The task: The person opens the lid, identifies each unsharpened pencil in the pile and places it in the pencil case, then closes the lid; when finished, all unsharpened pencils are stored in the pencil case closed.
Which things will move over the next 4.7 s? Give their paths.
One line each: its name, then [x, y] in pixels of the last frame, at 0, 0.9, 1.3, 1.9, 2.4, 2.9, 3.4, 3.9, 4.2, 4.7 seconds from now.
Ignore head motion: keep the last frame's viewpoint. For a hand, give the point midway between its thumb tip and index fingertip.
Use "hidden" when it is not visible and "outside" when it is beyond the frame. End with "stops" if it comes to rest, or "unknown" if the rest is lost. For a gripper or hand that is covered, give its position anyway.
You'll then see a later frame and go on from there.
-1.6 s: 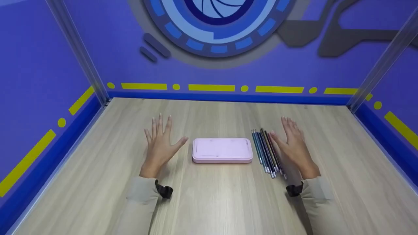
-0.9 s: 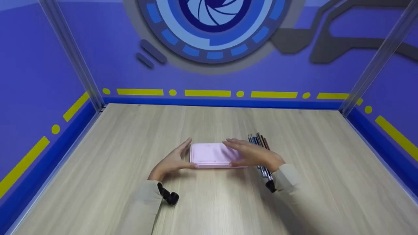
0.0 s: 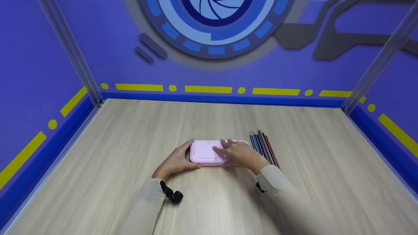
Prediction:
pink pencil case: [219, 153] [219, 153] [219, 153] [219, 153] [219, 153] [219, 152] [220, 150] [220, 146] stops
right hand: [220, 159] [220, 158] [221, 159] [229, 155] [242, 148] [243, 145] [245, 133] [247, 121] [250, 119] [251, 118]

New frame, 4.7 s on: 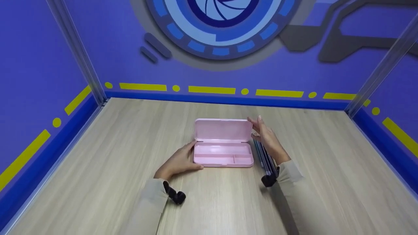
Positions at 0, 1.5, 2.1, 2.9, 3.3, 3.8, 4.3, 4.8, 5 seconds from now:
right hand: [255, 120] [252, 123] [254, 126] [272, 145] [278, 152] [278, 156] [278, 155] stops

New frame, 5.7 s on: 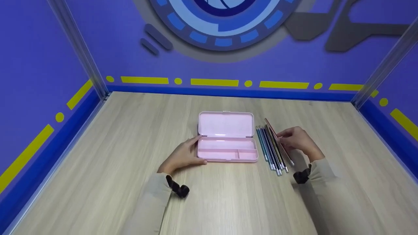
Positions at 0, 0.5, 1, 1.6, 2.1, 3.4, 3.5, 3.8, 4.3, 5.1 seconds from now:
red pencil: [279, 141] [269, 135] [255, 132] [239, 132] [229, 136] [226, 142] stops
right hand: [279, 141] [269, 135] [256, 135] [241, 135] [231, 138] [242, 137] [245, 136] [257, 136] [271, 139] [278, 148]

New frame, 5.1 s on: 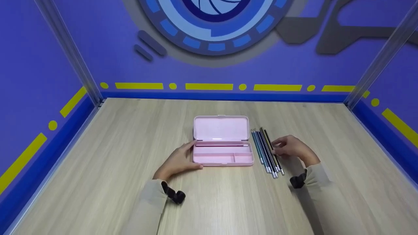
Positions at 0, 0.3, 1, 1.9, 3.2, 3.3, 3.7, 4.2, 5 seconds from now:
black pencil: [274, 151] [274, 151] [276, 150] [272, 142] [242, 135] [240, 136] [229, 138] [223, 141] [222, 152]
right hand: [274, 150] [275, 151] [277, 151] [273, 143] [246, 138] [243, 139] [233, 141] [227, 144] [234, 143]

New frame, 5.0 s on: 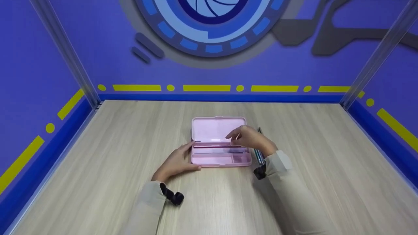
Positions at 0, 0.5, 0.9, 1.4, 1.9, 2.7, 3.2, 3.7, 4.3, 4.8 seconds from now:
gold pencil: [268, 150] [268, 150] [268, 150] [268, 150] [269, 149] [270, 147] [269, 145] [261, 138] [246, 133] [230, 136]
right hand: [232, 144] [248, 144] [260, 144] [268, 145] [270, 148] [271, 149] [270, 147] [265, 141] [250, 137] [236, 139]

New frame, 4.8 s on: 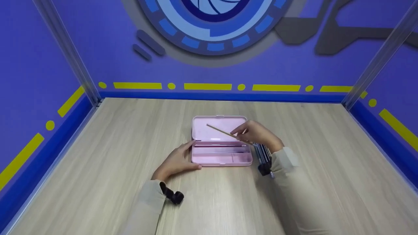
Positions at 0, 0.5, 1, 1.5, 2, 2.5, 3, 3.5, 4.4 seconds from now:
gold pencil: [231, 135] [222, 140] [221, 151] stops
right hand: [237, 138] [228, 143] [229, 144] [232, 144] [247, 141] [261, 142] [268, 148] stops

